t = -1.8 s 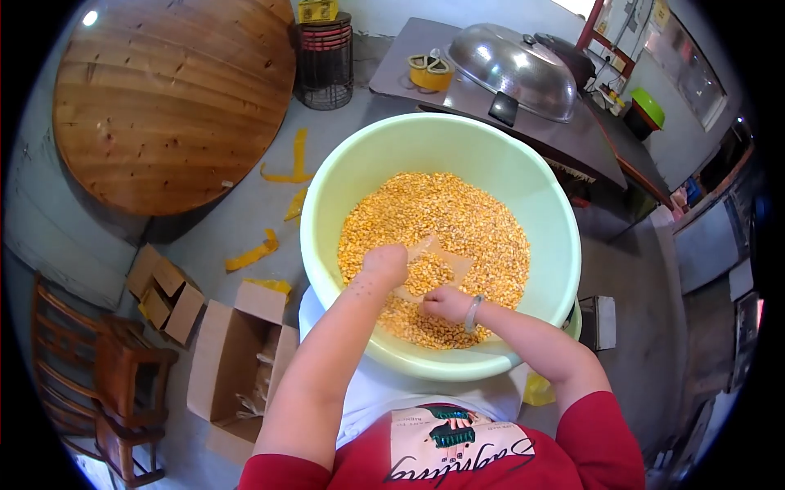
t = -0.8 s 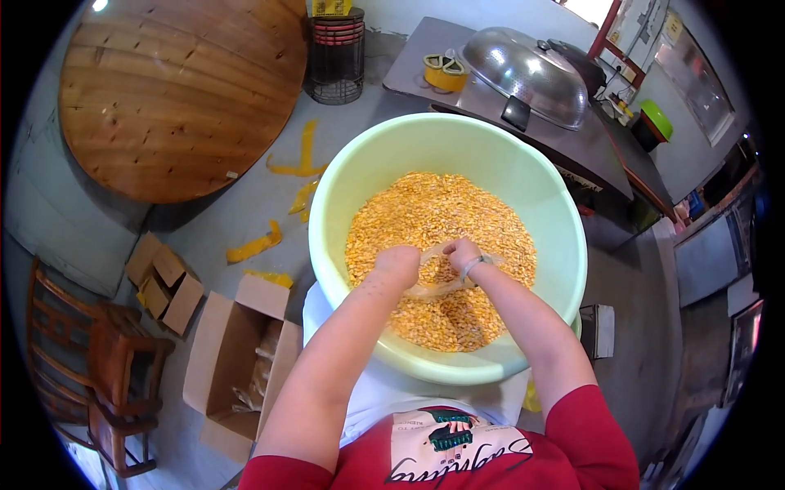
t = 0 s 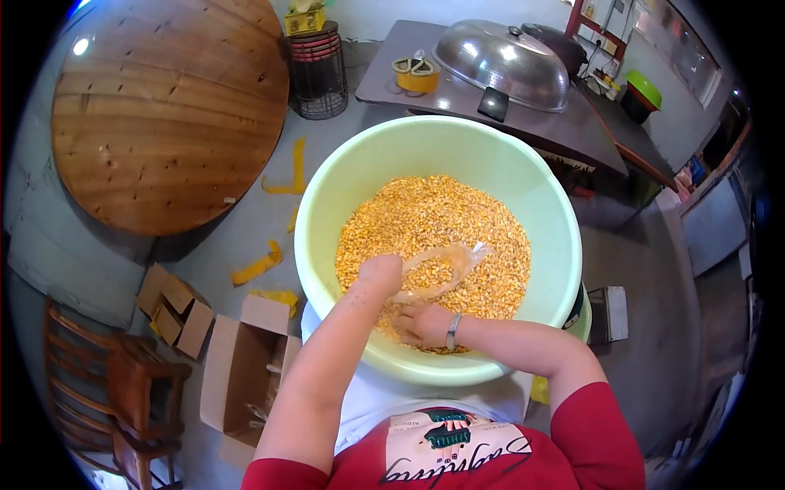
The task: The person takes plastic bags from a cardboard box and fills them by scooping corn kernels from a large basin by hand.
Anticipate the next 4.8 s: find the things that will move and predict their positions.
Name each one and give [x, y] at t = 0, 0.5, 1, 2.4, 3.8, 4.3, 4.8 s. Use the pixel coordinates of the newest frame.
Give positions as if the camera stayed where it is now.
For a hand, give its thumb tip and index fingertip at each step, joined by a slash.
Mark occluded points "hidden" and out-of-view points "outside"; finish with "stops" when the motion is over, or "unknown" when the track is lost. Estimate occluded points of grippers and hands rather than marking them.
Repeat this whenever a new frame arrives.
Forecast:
clear plastic bag of corn kernels: [433, 273] [430, 275] [432, 268] [425, 273] [431, 295] [450, 307] [443, 305]
left hand: [394, 277]/[394, 273] [391, 276]/[384, 271] [385, 272]/[383, 270] [394, 250]/[388, 248] [388, 270]/[385, 266] [441, 293]/[440, 291] [436, 270]/[438, 273]
right hand: [403, 338]/[402, 326] [405, 333]/[413, 333] [406, 292]/[411, 300] [452, 276]/[460, 236] [460, 251]/[457, 264] [446, 265]/[441, 274] [442, 273]/[439, 252]

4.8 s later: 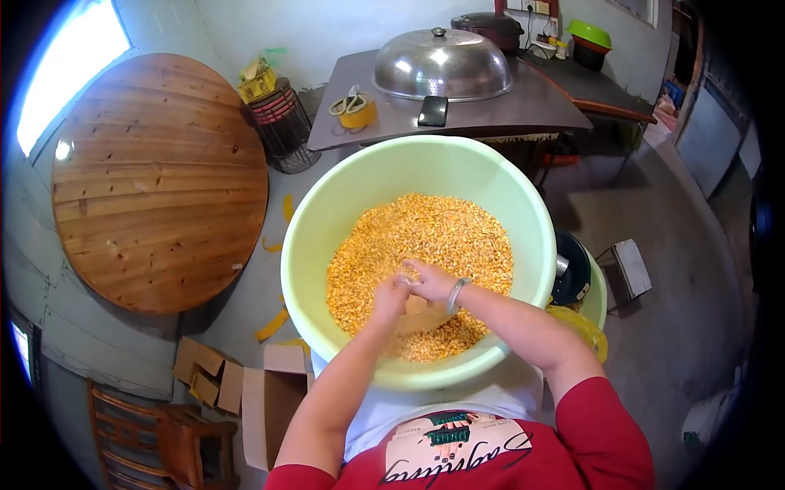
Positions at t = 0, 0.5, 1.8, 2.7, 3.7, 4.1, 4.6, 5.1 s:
left hand: [406, 285]/[410, 287] [386, 284]/[383, 280] [427, 301]/[428, 289] [415, 301]/[417, 298] [411, 290]/[421, 285] [406, 288]/[410, 287] [392, 281]/[389, 283] [384, 293]/[380, 296]
right hand: [408, 286]/[403, 268] [412, 291]/[409, 290] [403, 282]/[411, 295] [411, 281]/[405, 272] [415, 284]/[416, 282] [415, 282]/[417, 281] [420, 267]/[426, 272] [438, 278]/[446, 278]

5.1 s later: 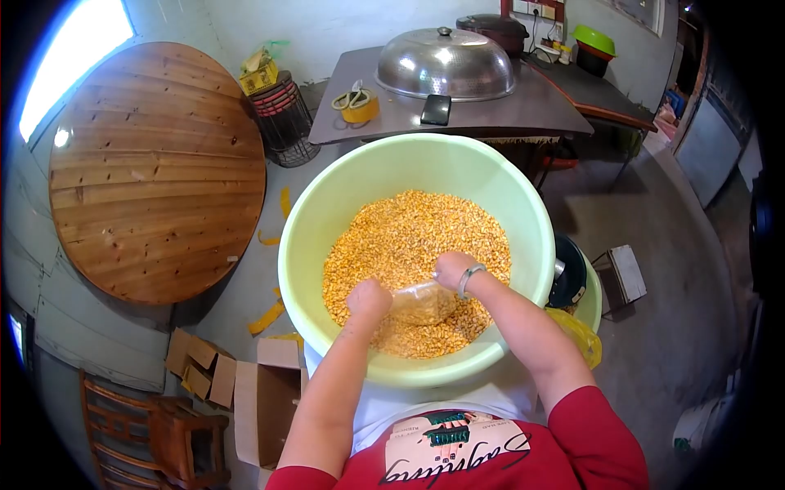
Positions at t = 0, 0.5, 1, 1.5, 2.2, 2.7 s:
clear plastic bag of corn kernels: [421, 303] [422, 303] [429, 306] [429, 305] [396, 290] [371, 282]
left hand: [382, 289]/[377, 292] [400, 273]/[397, 272] [423, 300]/[420, 285] [426, 293]/[424, 291] [395, 293]/[394, 294] [369, 283]/[369, 284]
right hand: [437, 275]/[445, 276] [411, 275]/[413, 281] [407, 272]/[415, 286] [412, 270]/[413, 275] [437, 326]/[432, 312] [437, 323]/[437, 311]

